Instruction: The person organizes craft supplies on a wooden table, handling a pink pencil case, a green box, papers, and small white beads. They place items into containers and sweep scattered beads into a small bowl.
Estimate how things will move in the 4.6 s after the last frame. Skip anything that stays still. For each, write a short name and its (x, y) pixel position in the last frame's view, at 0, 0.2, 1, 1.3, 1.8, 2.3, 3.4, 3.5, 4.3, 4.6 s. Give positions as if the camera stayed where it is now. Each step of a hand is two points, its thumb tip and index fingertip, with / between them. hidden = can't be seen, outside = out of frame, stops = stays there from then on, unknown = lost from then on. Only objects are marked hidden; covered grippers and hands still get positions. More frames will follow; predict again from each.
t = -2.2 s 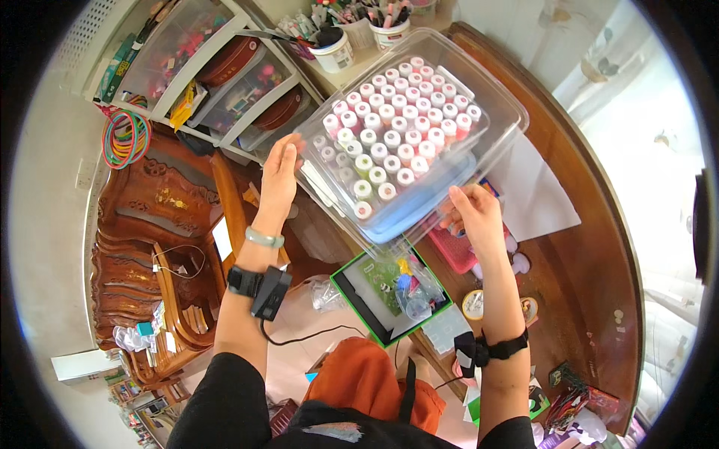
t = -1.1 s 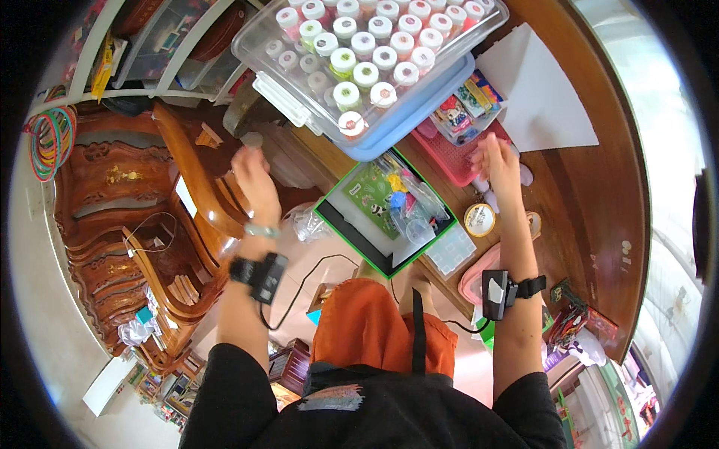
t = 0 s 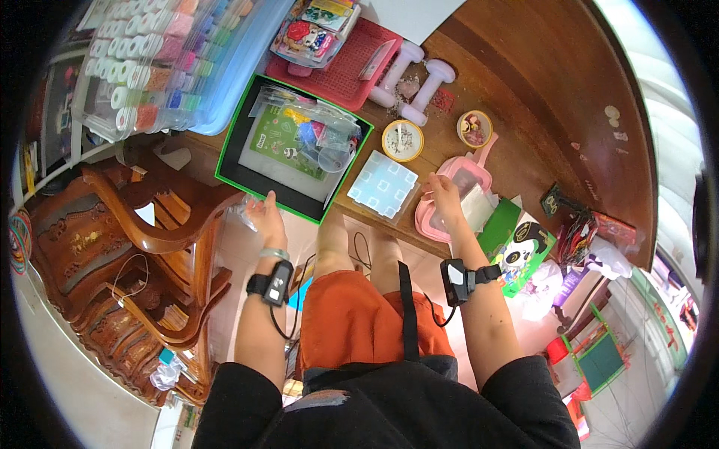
light blue square pegboard stack: (383, 184) (383, 184) (396, 208) (410, 213) (385, 212) (369, 230) (375, 218) (379, 215) (370, 209) (394, 211)
left hand: (270, 195)/(255, 191) (328, 202)/(315, 188) (376, 203)/(357, 193) (388, 203)/(391, 204) (353, 195)/(363, 190) (316, 193)/(344, 193) (302, 203)/(324, 196) (299, 201)/(322, 195) (342, 212)/(347, 200) (329, 204)/(327, 189)
right hand: (430, 174)/(426, 183) (430, 186)/(425, 195) (404, 212)/(409, 209) (428, 220)/(429, 208) (413, 203)/(407, 195) (397, 226)/(390, 223) (411, 201)/(410, 193) (417, 199)/(416, 191) (397, 192)/(399, 171) (419, 210)/(417, 190)

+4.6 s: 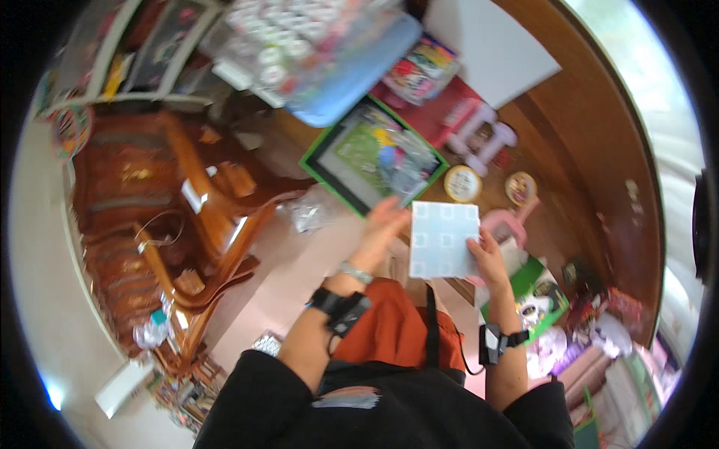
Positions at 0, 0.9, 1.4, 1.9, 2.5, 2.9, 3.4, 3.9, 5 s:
pink zippered wash bag: (502, 233) (502, 233) (502, 233) (493, 251) (493, 253) (495, 243) (491, 291) (518, 396) outside
white square paper sheet: (511, 255) (511, 255) (499, 262) (495, 267) (515, 238) stops
left hand: (402, 213)/(401, 203) (398, 205)/(401, 204) (437, 226)/(434, 223) (472, 260)/(465, 246) (481, 250)/(481, 246) (481, 210)/(490, 218) (464, 296)/(475, 278) (498, 380)/(512, 373) (499, 447)/(498, 448)
right hand: (468, 241)/(468, 225) (445, 247)/(452, 245) (482, 269)/(500, 282) (482, 287)/(484, 292) (499, 278)/(503, 272) (501, 265)/(503, 255) (459, 331)/(493, 296) (499, 416)/(508, 405) outside

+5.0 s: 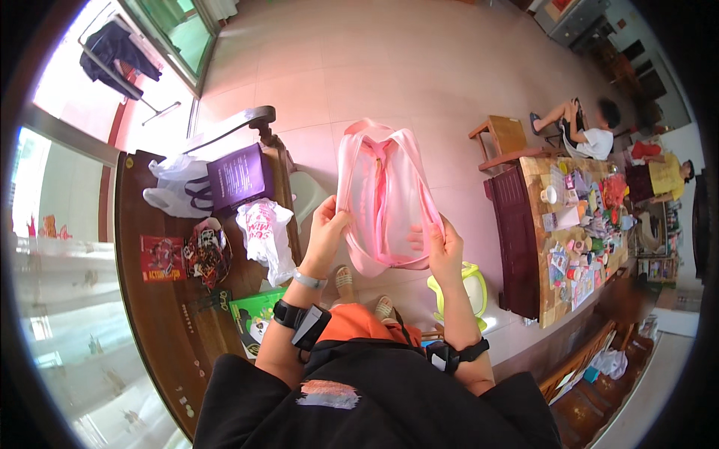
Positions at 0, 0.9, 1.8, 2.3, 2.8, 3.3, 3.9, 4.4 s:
pink zippered wash bag: (384, 200) (299, 247) (280, 391) (290, 407) (295, 413) (297, 422) (289, 423) (291, 418)
left hand: (347, 217)/(352, 203) (235, 287)/(250, 258) (295, 437)/(287, 427) (292, 442)/(292, 441) outside outside outside outside/(290, 433)
right hand: (433, 224)/(426, 212) (297, 234)/(282, 234) (263, 407)/(261, 400) (272, 408)/(282, 408) (283, 418)/(294, 419) (278, 404)/(291, 407) (270, 401)/(279, 403) (314, 424)/(305, 432)

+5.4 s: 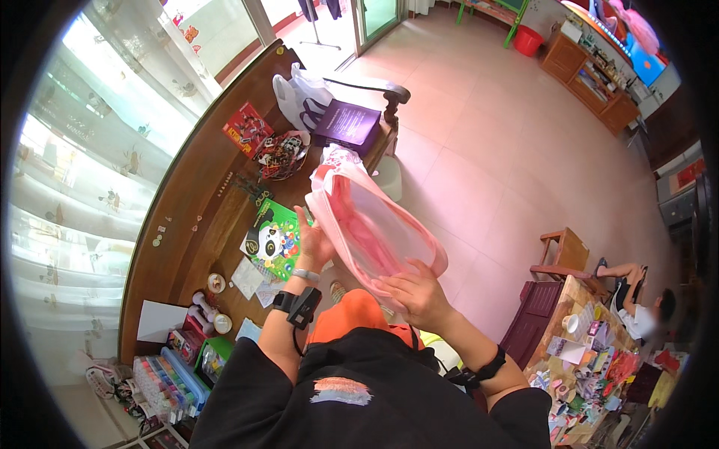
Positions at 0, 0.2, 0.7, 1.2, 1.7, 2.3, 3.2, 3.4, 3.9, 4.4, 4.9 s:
pink zippered wash bag: (376, 236) (366, 238) (245, 311) (199, 313) (204, 305) (179, 315) (175, 300) (168, 248) (277, 245) (435, 211) (478, 143)
left hand: (294, 208)/(336, 198) (299, 218)/(326, 209) (209, 315)/(217, 302) (173, 339)/(179, 329) (173, 337)/(182, 326) (140, 326)/(142, 310) (165, 317)/(173, 303) (177, 292)/(181, 280) (256, 249)/(246, 218) (401, 207)/(397, 187) (450, 119)/(447, 127)
right hand: (393, 298)/(380, 285) (371, 293)/(363, 282) (241, 291)/(239, 290) (213, 287)/(211, 293) (212, 291)/(210, 297) (206, 284)/(204, 289) (175, 257)/(170, 263) (184, 244)/(181, 243) (281, 249)/(275, 227) (407, 198)/(424, 174) (478, 152)/(478, 144)

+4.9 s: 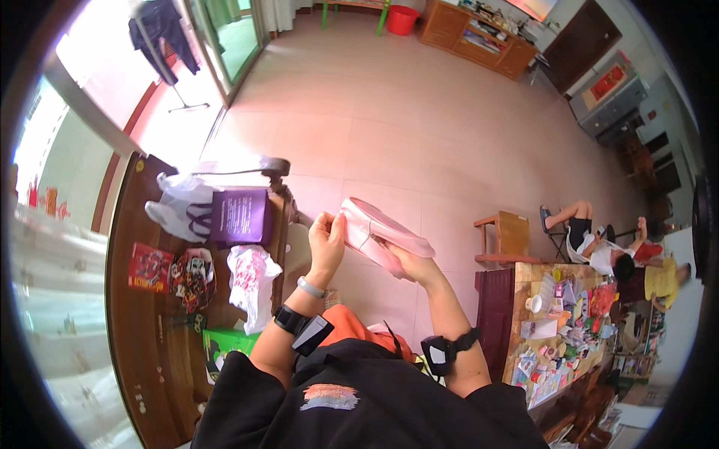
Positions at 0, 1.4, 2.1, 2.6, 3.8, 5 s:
pink zippered wash bag: (384, 233) (475, 69) (486, 46) (494, 36) (505, 43) (494, 38)
left hand: (342, 217)/(342, 227) (466, 63)/(461, 61) (460, 38)/(459, 41) (475, 33)/(473, 36) (476, 19)/(475, 21) (479, 26)/(479, 29)
right hand: (388, 246)/(385, 231) (494, 94)/(491, 96) (498, 64)/(494, 66) (506, 47)/(503, 50) (505, 53)/(502, 52) (493, 46)/(493, 53)

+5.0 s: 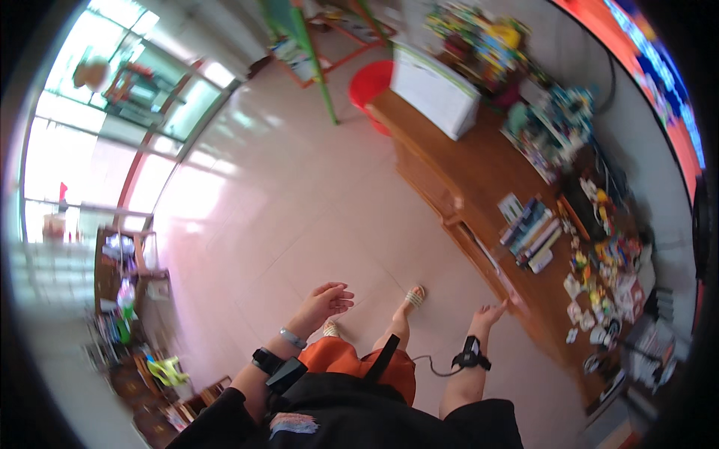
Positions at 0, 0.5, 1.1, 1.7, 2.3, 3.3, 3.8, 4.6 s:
left hand: (339, 286)/(346, 287) (207, 331)/(212, 328) (169, 357)/(172, 354) (150, 360)/(151, 358) (137, 352)/(137, 351) (119, 332)/(120, 330) (120, 324)/(121, 323) (136, 299)/(137, 300)
right hand: (508, 300)/(499, 305) (278, 258)/(275, 261) (167, 271)/(170, 278) (129, 297)/(133, 303) (118, 301)/(121, 306) (114, 295)/(116, 299) (116, 293)/(118, 296) (141, 299)/(140, 293)

